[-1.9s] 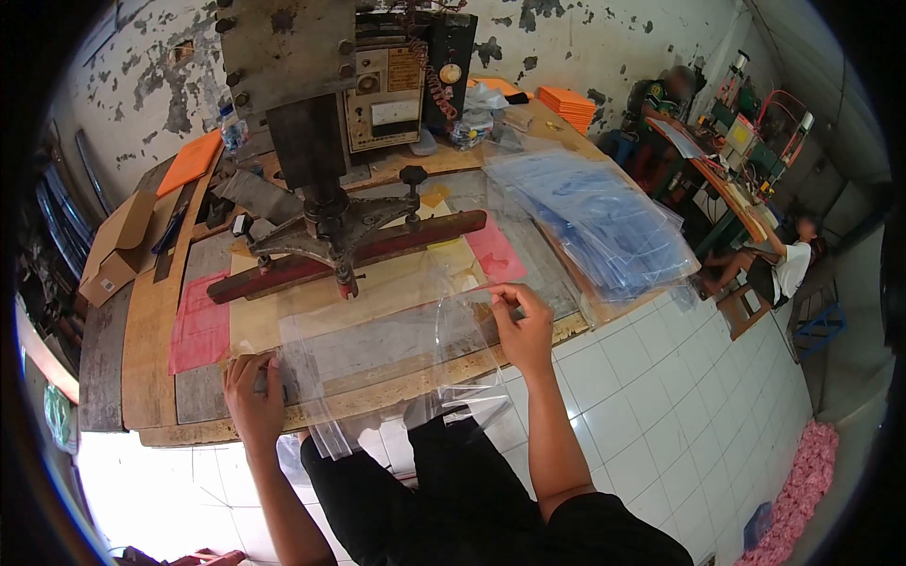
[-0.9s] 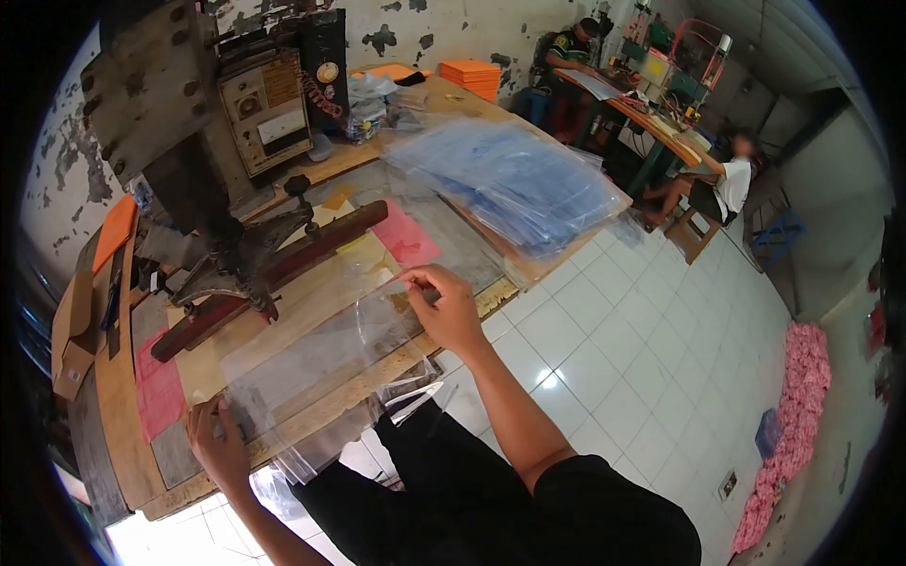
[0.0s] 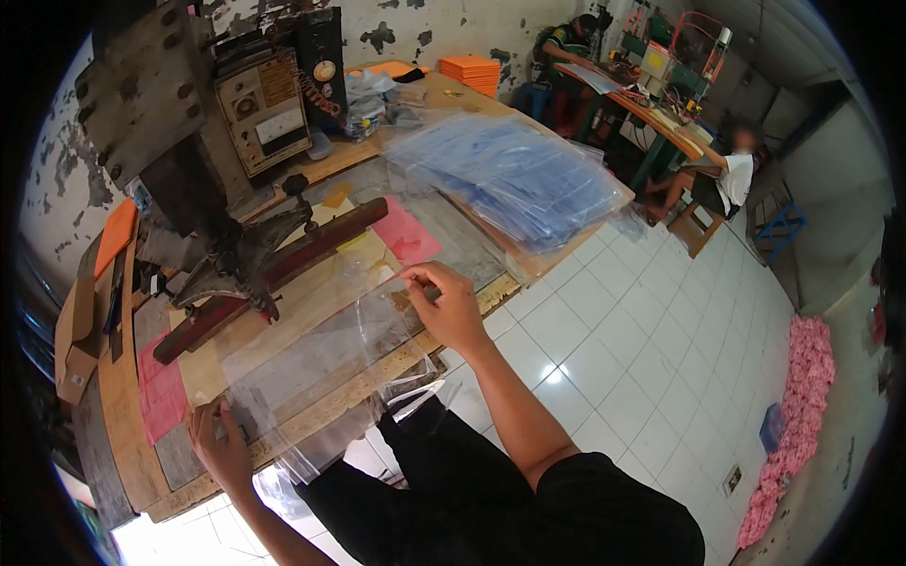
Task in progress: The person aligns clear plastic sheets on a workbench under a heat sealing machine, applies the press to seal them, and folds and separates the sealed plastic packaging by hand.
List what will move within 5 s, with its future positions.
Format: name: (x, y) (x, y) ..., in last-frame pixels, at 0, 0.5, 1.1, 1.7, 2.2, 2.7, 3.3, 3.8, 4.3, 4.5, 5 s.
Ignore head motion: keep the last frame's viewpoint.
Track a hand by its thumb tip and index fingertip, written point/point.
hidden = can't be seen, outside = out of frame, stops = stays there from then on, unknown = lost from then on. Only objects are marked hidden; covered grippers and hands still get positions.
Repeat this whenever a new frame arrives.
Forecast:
right hand: (411, 286)/(407, 274) (410, 286)/(407, 274) (410, 287)/(407, 274) (410, 287)/(407, 275) (410, 288)/(408, 275) (409, 287)/(408, 276) (409, 291)/(407, 279) (406, 292)/(402, 282) (406, 285)/(402, 278) (395, 286)/(394, 273) (353, 260)/(362, 253)

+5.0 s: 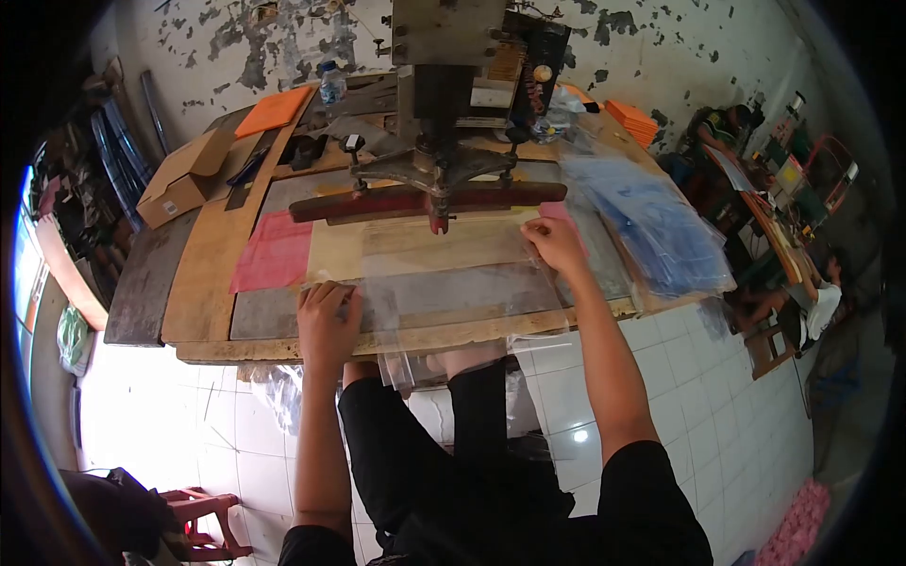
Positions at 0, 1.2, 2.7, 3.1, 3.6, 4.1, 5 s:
clear plastic bag: (460, 294) (471, 340) (489, 349) (467, 345) (460, 315) (456, 294) (456, 289)
left hand: (355, 293)/(351, 295) (369, 283)/(370, 273) (352, 320)/(353, 301) (352, 296)/(345, 289) (365, 253)/(361, 242) (369, 256)/(368, 247) (372, 247)/(368, 243)
right hand: (522, 230)/(526, 229) (573, 265)/(566, 264) (648, 293)/(636, 286) (583, 269)/(579, 271) (523, 234)/(523, 226) (521, 238)/(509, 227) (520, 226)/(510, 217)

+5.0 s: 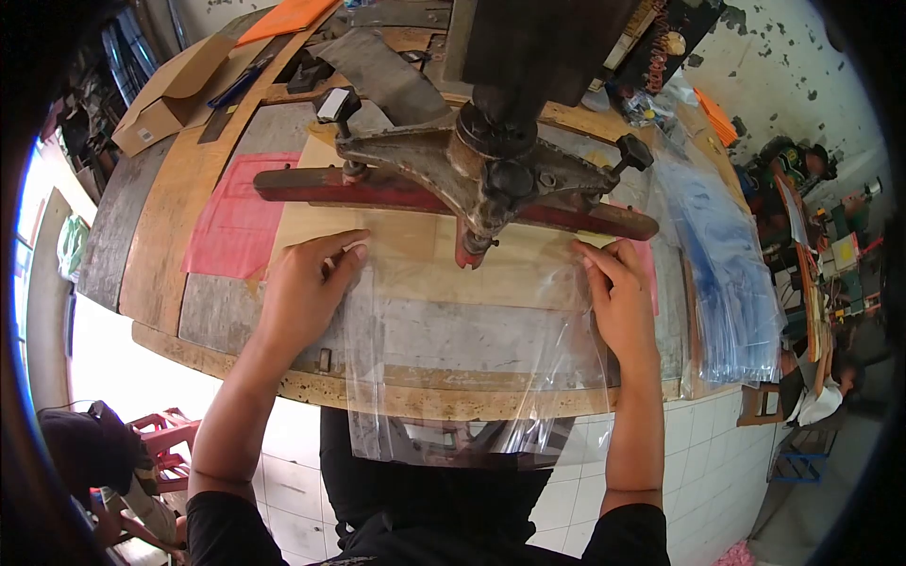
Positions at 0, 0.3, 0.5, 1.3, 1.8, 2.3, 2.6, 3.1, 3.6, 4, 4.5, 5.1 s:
clear plastic bag: (474, 344) (473, 343) (466, 345) (464, 342) (461, 340) (470, 335) (473, 353) (476, 372) stops
left hand: (360, 253)/(359, 239) (357, 253)/(359, 239) (354, 255)/(357, 238) (353, 253)/(355, 235) (353, 255)/(358, 236) (354, 253)/(358, 236) (348, 294)/(348, 274) (323, 336)/(326, 319) stops
right hand: (589, 263)/(579, 244) (588, 262)/(578, 242) (587, 260)/(577, 241) (589, 262)/(578, 245) (588, 263)/(577, 245) (589, 263)/(580, 246) (605, 302)/(599, 284) (620, 340)/(608, 324) unknown

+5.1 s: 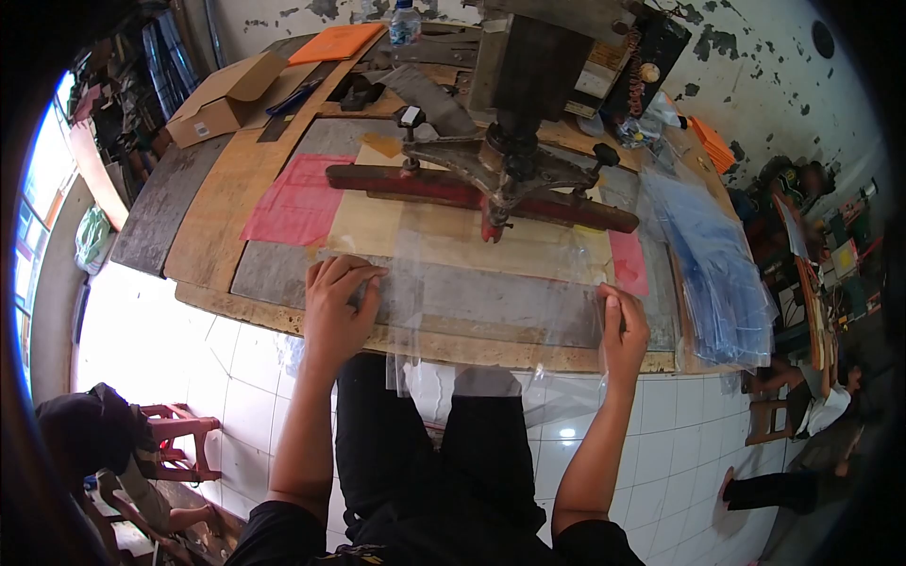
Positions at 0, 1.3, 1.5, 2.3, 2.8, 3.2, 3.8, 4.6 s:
clear plastic bag: (495, 317) (523, 378) (521, 380) (508, 379) (463, 467) (490, 434) (494, 432) (475, 373)
left hand: (371, 283)/(381, 274) (411, 306)/(411, 287) (379, 300)/(395, 297) (361, 313)/(380, 297) (364, 423)/(440, 398) (477, 395)/(468, 367) (481, 442)/(471, 421) (355, 329)/(365, 319)
right hand: (612, 296)/(605, 290) (664, 346)/(666, 321) (678, 350)/(684, 322) (657, 362)/(664, 324) (578, 434)/(592, 394) (567, 429)/(574, 395) (554, 442)/(565, 408) (587, 439)/(595, 410)

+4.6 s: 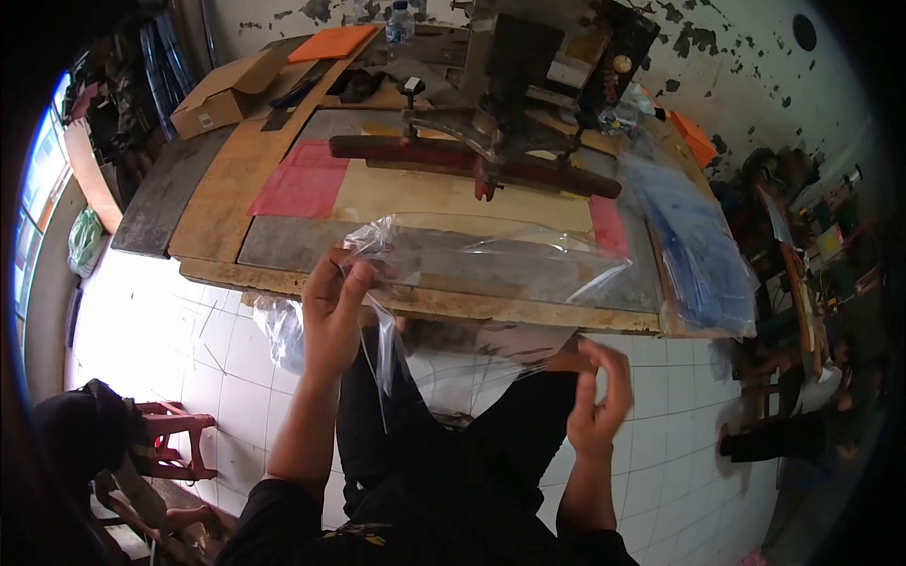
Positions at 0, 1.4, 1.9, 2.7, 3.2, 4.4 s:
clear plastic bag: (474, 304) (505, 380) (511, 379) (491, 389) (486, 388) (483, 375)
left hand: (366, 263)/(374, 257) (441, 364)/(463, 335) (459, 388)/(455, 326) (490, 353)/(486, 324) (489, 364)/(504, 334) (479, 341)/(468, 325)
right hand: (583, 373)/(588, 347) (520, 415)/(497, 365) (586, 396)/(532, 352) (590, 385)/(535, 351) (585, 373)/(532, 356) (578, 382)/(524, 357)

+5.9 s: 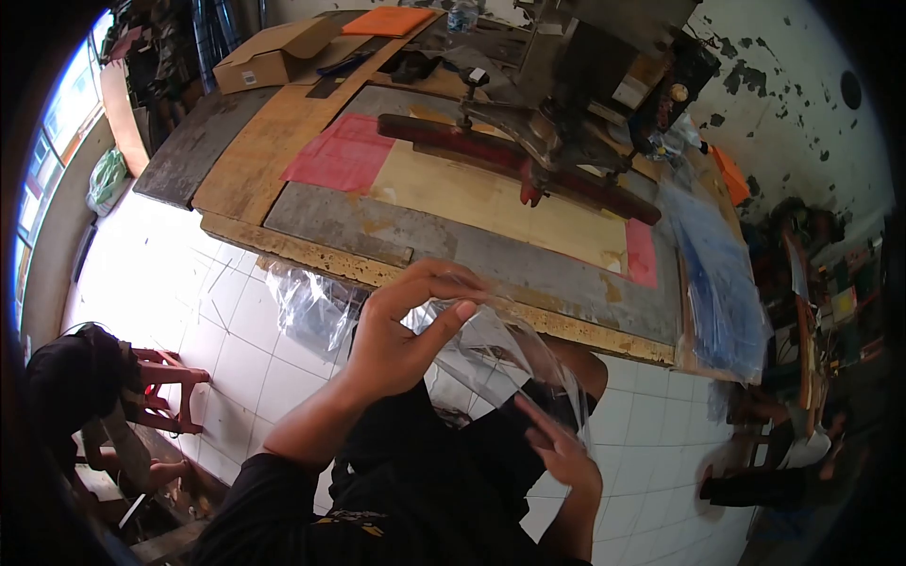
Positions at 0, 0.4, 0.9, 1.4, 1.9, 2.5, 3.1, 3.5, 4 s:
clear plastic bag: (507, 361) (495, 391) (487, 377) (498, 386) (515, 366) (526, 382) (502, 384) (500, 370) (507, 356)
left hand: (471, 308)/(477, 297) (502, 359)/(504, 342) (480, 362)/(481, 344) (494, 374)/(488, 367) (466, 388)/(464, 295) (465, 362)/(481, 353) (412, 343)/(412, 334) (399, 318)/(394, 305) (434, 294)/(417, 244)
right hand: (537, 434)/(530, 400) (537, 398)/(574, 342) (518, 381)/(520, 362) (520, 389)/(525, 376) (594, 378)/(594, 373) (585, 389)/(605, 329) (607, 336)/(593, 340) (617, 316)/(604, 312) (593, 380)/(623, 298)

